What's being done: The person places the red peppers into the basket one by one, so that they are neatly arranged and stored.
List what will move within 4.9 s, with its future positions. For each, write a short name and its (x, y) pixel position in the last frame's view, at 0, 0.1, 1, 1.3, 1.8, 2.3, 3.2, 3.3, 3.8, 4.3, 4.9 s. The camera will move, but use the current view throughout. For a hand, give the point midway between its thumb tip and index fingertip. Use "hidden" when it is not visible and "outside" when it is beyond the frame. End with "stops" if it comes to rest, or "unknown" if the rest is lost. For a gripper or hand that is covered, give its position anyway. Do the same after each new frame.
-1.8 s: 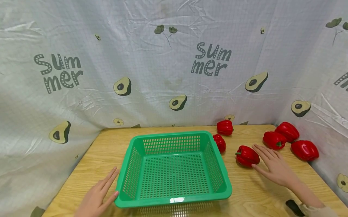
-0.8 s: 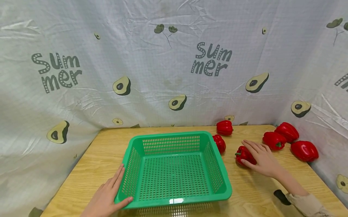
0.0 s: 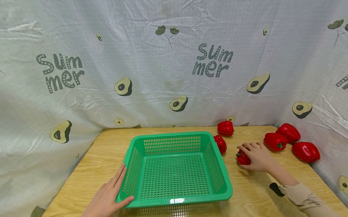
red bell pepper: (246, 157) (246, 157) (246, 157) (245, 157) (242, 155) (234, 150) (217, 142) (216, 142) (207, 141) (203, 143) (200, 145)
right hand: (236, 156) (236, 157) (237, 158) (238, 157) (236, 156) (227, 150) (210, 142) (208, 142) (199, 142) (195, 144) (192, 146)

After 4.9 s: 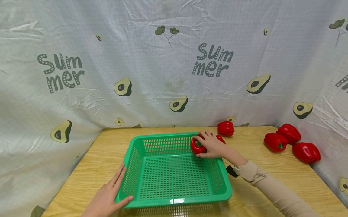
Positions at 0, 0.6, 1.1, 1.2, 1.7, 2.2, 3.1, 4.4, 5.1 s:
red bell pepper: (200, 146) (197, 150) (197, 152) stops
right hand: (192, 147) (189, 151) (189, 154) (189, 154) (189, 154) (190, 153) (213, 143) (217, 145) (217, 146)

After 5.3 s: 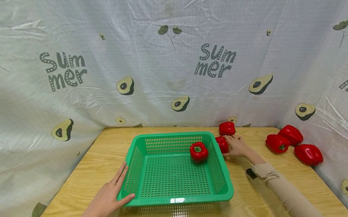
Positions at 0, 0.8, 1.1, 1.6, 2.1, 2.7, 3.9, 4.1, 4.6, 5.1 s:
red bell pepper: (222, 145) (227, 148) (229, 149) (231, 151) (232, 150) (230, 150) (210, 161) (209, 162) (208, 164) (206, 165)
right hand: (219, 146) (224, 148) (225, 149) (228, 149) (228, 149) (223, 147) (200, 160) (200, 162) (199, 166) (198, 168)

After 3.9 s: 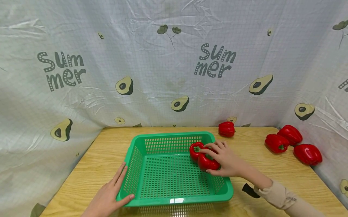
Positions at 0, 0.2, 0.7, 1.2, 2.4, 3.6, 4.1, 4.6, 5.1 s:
red bell pepper: (209, 161) (208, 162) (207, 164) (206, 165) (203, 169) stops
right hand: (200, 161) (200, 163) (198, 166) (198, 168) (197, 173) (211, 159) (220, 144) (225, 135) (226, 130)

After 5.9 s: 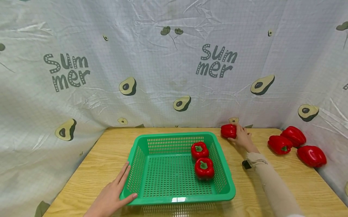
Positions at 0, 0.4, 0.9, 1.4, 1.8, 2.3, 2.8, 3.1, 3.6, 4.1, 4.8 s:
red bell pepper: (229, 131) (230, 133) (231, 136) (233, 140) (232, 142) (230, 143) (231, 142) (231, 142) (222, 143) (210, 144) (192, 139)
right hand: (228, 131) (229, 133) (230, 136) (231, 139) (227, 142) (225, 142) (224, 141) (224, 142) (214, 143) (200, 145) (182, 140)

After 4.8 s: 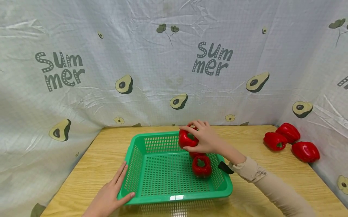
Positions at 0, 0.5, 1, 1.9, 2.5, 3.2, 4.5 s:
red bell pepper: (189, 137) (180, 140) (181, 144) (182, 149) stops
right hand: (179, 138) (171, 142) (172, 145) (175, 154) (175, 155) (176, 153) (203, 160)

